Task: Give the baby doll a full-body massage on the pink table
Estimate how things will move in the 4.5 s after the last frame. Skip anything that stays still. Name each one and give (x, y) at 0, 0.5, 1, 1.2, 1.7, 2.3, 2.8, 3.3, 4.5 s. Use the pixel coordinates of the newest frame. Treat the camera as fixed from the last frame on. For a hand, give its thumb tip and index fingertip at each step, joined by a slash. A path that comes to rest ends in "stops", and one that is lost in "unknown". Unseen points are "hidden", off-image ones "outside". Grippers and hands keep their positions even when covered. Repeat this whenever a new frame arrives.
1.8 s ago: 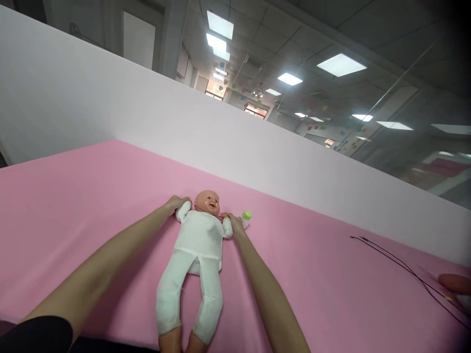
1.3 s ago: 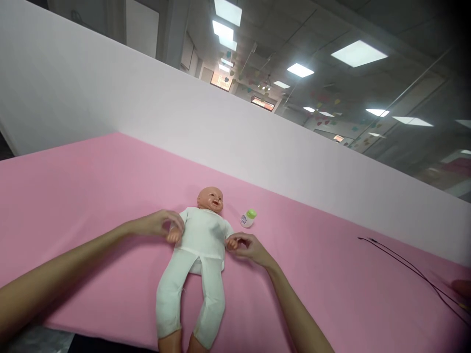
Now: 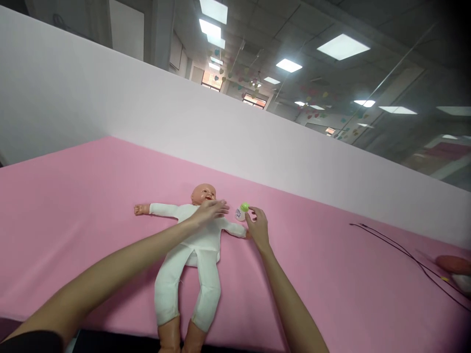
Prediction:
left hand: (228, 198)/(230, 203) (234, 196)/(240, 205) (225, 195)/(244, 207) (209, 197)/(229, 202) (194, 207)/(222, 208) (208, 223)/(228, 222) (208, 230)/(199, 212) (198, 224)/(191, 208) (195, 232)/(190, 214)
right hand: (248, 213)/(248, 207) (248, 216)/(243, 203) (223, 212)/(225, 192) (199, 228)/(215, 201) (173, 249)/(195, 211) (200, 228)/(207, 197) (196, 236)/(196, 214) (205, 229)/(213, 215) (207, 233)/(216, 219)

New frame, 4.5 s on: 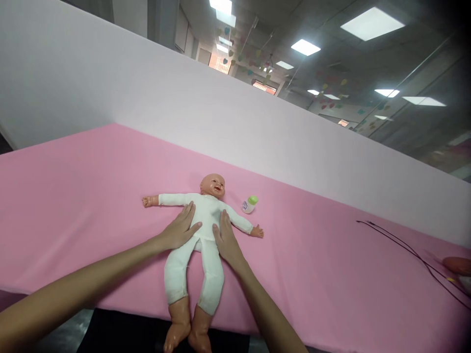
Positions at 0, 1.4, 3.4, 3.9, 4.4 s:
left hand: (202, 223)/(196, 205) (216, 238)/(213, 213) (165, 302)/(175, 288) unknown
right hand: (214, 225)/(223, 211) (204, 228)/(207, 211) (250, 215)/(249, 216) (257, 217)/(257, 228) (264, 211)/(258, 218)

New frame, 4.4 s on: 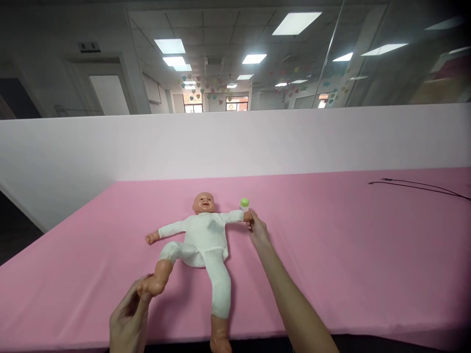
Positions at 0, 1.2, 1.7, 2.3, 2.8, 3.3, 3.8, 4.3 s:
left hand: (152, 286)/(153, 280) (177, 260)/(179, 253) (166, 290)/(168, 283) (181, 246)/(184, 241) (168, 299)/(173, 291) (185, 243)/(188, 238) (171, 314)/(178, 303) (183, 253)/(186, 247)
right hand: (248, 209)/(248, 217) (219, 223)/(217, 226) (249, 209)/(247, 216) (211, 228)/(211, 232) (248, 210)/(247, 217) (213, 226)/(212, 231) (247, 209)/(248, 217) (214, 223)/(214, 226)

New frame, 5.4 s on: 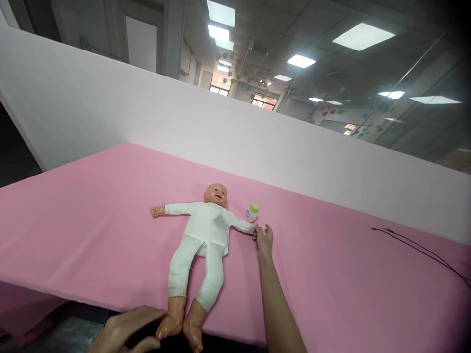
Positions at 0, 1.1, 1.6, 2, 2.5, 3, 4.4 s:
left hand: (158, 330)/(164, 311) (169, 203)/(164, 199) (193, 197)/(190, 202) (201, 207)/(198, 209) (194, 201)/(191, 201) (200, 207)/(198, 207) (192, 201)/(190, 204)

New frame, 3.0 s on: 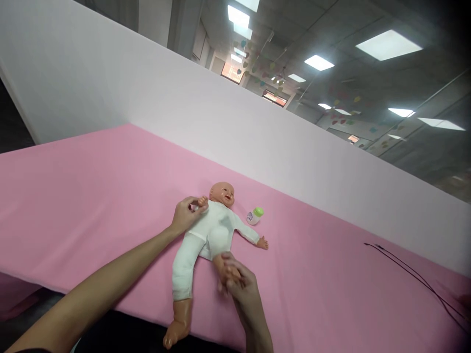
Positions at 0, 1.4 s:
left hand: (205, 205)/(202, 205) (198, 198)/(195, 201)
right hand: (225, 280)/(222, 264) (240, 291)/(233, 272)

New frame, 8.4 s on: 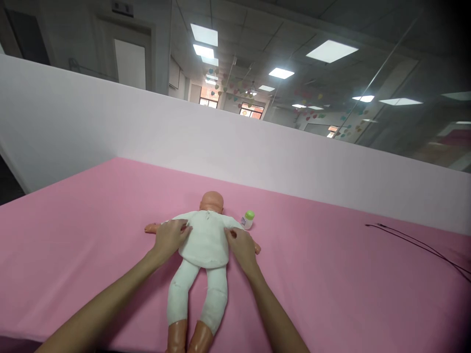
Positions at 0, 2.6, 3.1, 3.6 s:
right hand: (225, 229)/(225, 240) (189, 241)/(203, 211) (195, 244)/(205, 213) (217, 219)/(217, 212)

